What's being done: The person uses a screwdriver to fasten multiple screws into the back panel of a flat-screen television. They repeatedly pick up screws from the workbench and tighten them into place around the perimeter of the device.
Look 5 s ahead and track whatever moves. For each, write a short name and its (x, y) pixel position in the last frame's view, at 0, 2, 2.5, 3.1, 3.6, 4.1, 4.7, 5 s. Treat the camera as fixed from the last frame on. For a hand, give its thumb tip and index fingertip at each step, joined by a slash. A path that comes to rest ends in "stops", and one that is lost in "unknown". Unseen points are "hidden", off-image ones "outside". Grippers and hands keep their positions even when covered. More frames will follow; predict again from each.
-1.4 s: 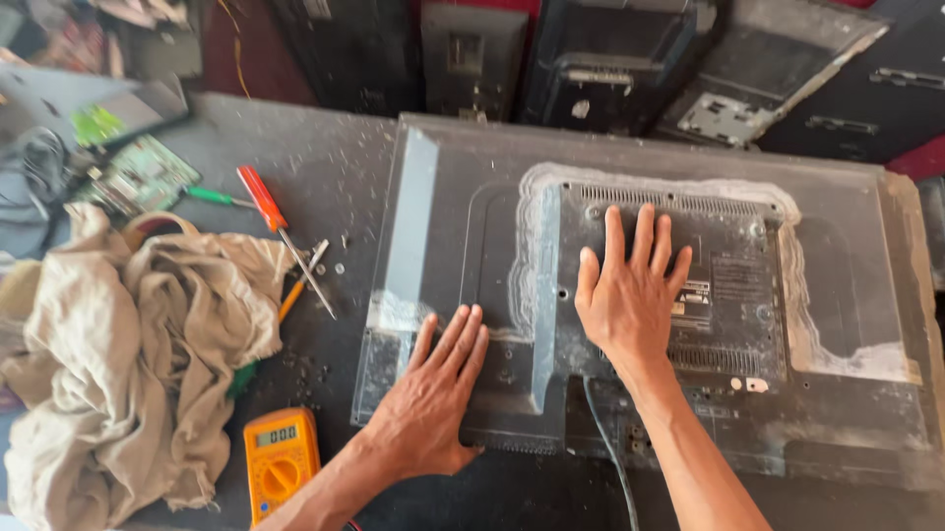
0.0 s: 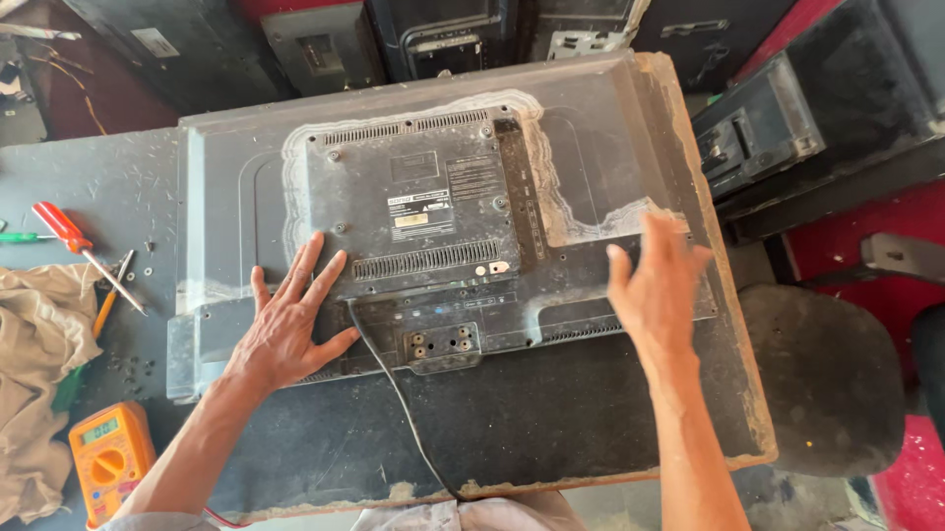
red-handled screwdriver: (80, 246) (80, 246) (80, 246) (88, 235) (16, 183) (98, 247) (167, 331) (164, 339)
orange multimeter: (114, 463) (114, 463) (114, 463) (63, 475) (18, 497) outside stops
crumpled beige cloth: (33, 376) (33, 376) outside outside stops
left hand: (355, 336)/(340, 253) (374, 327)/(344, 242) (92, 359)/(63, 326) (124, 416)/(62, 389) (154, 462)/(58, 436) (155, 389)/(154, 370) (165, 395)/(164, 385) (164, 395)/(166, 390)
right hand: (615, 252)/(640, 215) (561, 253)/(568, 236) (165, 306)/(156, 285) (150, 265)/(163, 257) (113, 251)/(112, 240) (163, 293)/(145, 254) (219, 360)/(214, 325) (213, 359)/(220, 295)

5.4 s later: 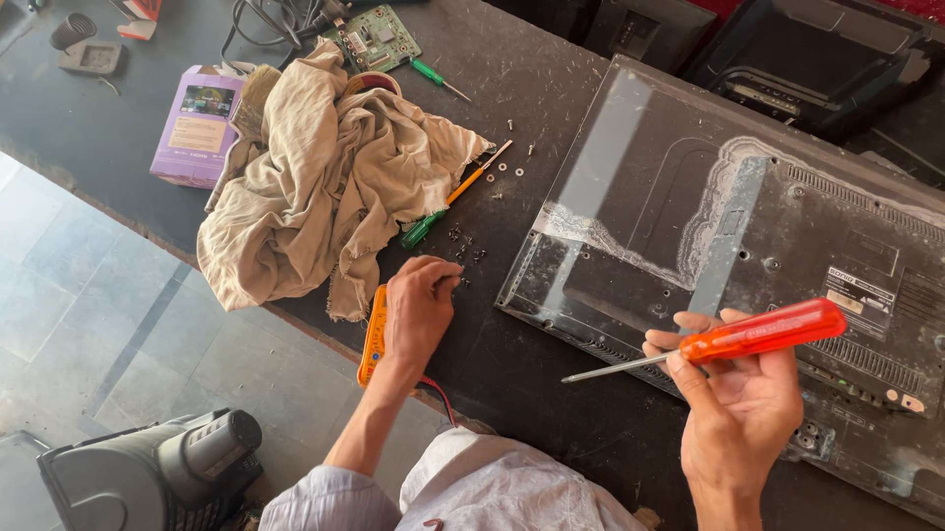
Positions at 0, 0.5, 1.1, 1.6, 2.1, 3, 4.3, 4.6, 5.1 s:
red-handled screwdriver: (697, 348) (667, 343) (675, 344) (659, 335) (565, 348) (554, 351) (566, 345) (575, 347) (603, 360)
orange multimeter: (380, 336) (380, 336) (380, 336) (380, 336) (380, 336) (375, 328) (347, 318) stops
left hand: (451, 278)/(457, 267) (498, 333)/(501, 325) (445, 289)/(454, 263) (401, 259)/(401, 237) (399, 264)/(406, 242) (407, 339)/(353, 290) (443, 241)/(466, 217) (444, 238)/(465, 222) (441, 246)/(465, 225)
right hand: (677, 353)/(726, 312) (654, 347)/(825, 308) (668, 354)/(836, 342) (663, 356)/(821, 346) (572, 368)/(644, 360) (559, 370)/(628, 365) (566, 366)/(639, 354) (557, 371)/(626, 356) (555, 384)/(622, 369)

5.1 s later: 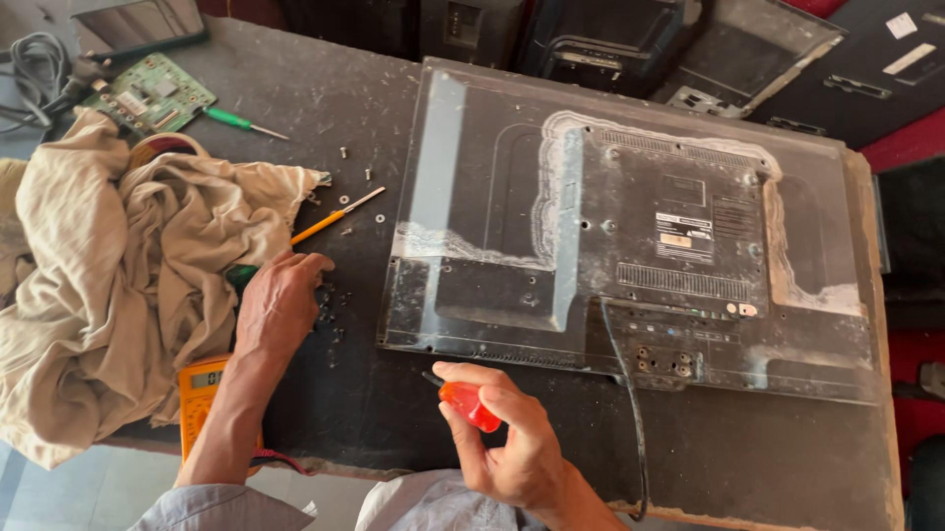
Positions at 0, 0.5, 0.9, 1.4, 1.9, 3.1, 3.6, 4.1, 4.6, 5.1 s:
red-handled screwdriver: (453, 394) (462, 398) (517, 370) (514, 373) (526, 381) (659, 421) (734, 470) (811, 473) (810, 424) (761, 345)
small dark screw: hidden hidden hidden hidden (371, 299) (474, 343) (540, 370) (601, 369) (627, 349) (652, 319)
small rectangular metal clip: hidden hidden (289, 270) (262, 289) stops
left hand: (308, 295)/(327, 266) (314, 290)/(325, 265) (322, 268)/(310, 256) (349, 312)/(356, 290) (368, 302)/(376, 283) (465, 341)/(455, 315) (527, 363)/(527, 343) (587, 362)/(595, 337) (612, 345)/(621, 322) (600, 333)/(621, 292)
right hand: (443, 413)/(486, 386) (451, 415)/(497, 388) (513, 379)/(601, 337) (513, 378)/(594, 335) (525, 386)/(612, 347) (670, 419)/(844, 451) (748, 472)/outside (820, 470)/outside (817, 424)/outside (746, 343)/(870, 344)

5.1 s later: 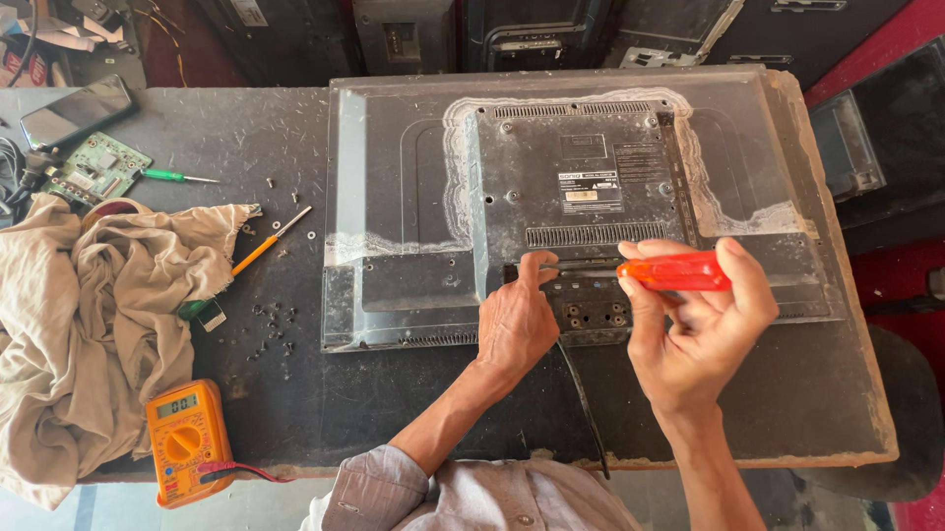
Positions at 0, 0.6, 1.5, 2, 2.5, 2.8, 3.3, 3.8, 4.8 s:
red-handled screwdriver: (635, 273) (617, 257) (602, 230) (611, 222) (606, 227) (608, 231) (604, 222) (604, 230) (608, 234)
left hand: (533, 299)/(542, 255) (535, 302)/(540, 254) (531, 281)/(538, 252) (571, 266)/(572, 246) stops
right hand: (629, 275)/(718, 249) (609, 256)/(681, 212) (586, 223)/(633, 151) (586, 223)/(646, 146) (585, 225)/(636, 152) (584, 226)/(643, 149) (585, 224)/(633, 147) (585, 225)/(631, 147) (587, 231)/(642, 157)

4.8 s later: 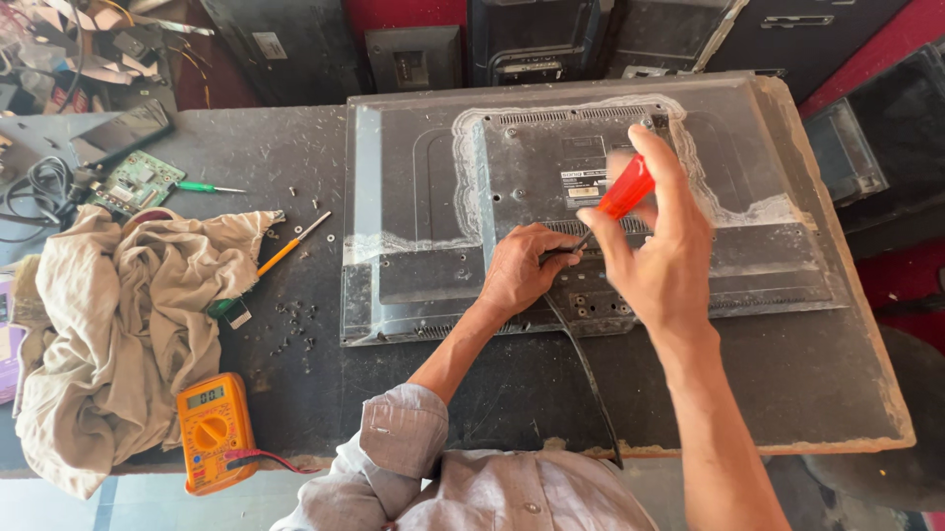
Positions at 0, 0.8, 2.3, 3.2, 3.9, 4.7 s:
red-handled screwdriver: (608, 212) (606, 219) (602, 213) (640, 194) (599, 198) (599, 187)
left hand: (575, 259)/(577, 242) (575, 261)/(578, 242) (534, 259)/(572, 236) (553, 220)/(561, 204) (553, 205)/(555, 204) (556, 209)/(562, 194)
right hand: (589, 212)/(635, 138) (586, 219)/(632, 145) (580, 219)/(621, 146) (655, 182)/(716, 158) (436, 371)/(450, 335) (424, 421)/(394, 367)

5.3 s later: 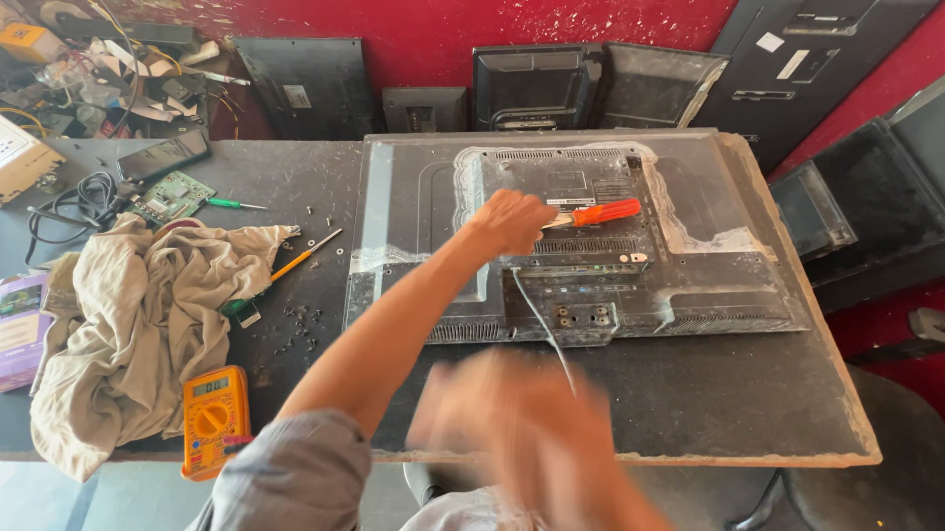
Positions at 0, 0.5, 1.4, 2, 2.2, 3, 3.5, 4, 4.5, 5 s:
red-handled screwdriver: (579, 217) (575, 218) (610, 218) (629, 224) (636, 227) (658, 283) (691, 279) (671, 278) (648, 269) (672, 276)
small dark screw: hidden hidden hidden hidden hidden (508, 313) (538, 298) (537, 305) (525, 305) (549, 305)
left hand: (535, 237)/(543, 223) (450, 359)/(461, 329) (266, 365)/(261, 327) (266, 350)/(261, 313) (267, 341)/(265, 313) (488, 313)/(483, 301) (518, 309)/(508, 286) (302, 340)/(285, 305) (304, 328)/(308, 295) (294, 338)/(317, 296)
right hand: (463, 385)/(436, 366) (587, 266)/(587, 247) (601, 218)/(624, 207) (623, 219)/(661, 195) (641, 220)/(645, 220) (669, 296)/(829, 287) (700, 291)/(843, 284) (681, 288)/(681, 283) (659, 278)/(661, 270) (681, 289)/(786, 267)

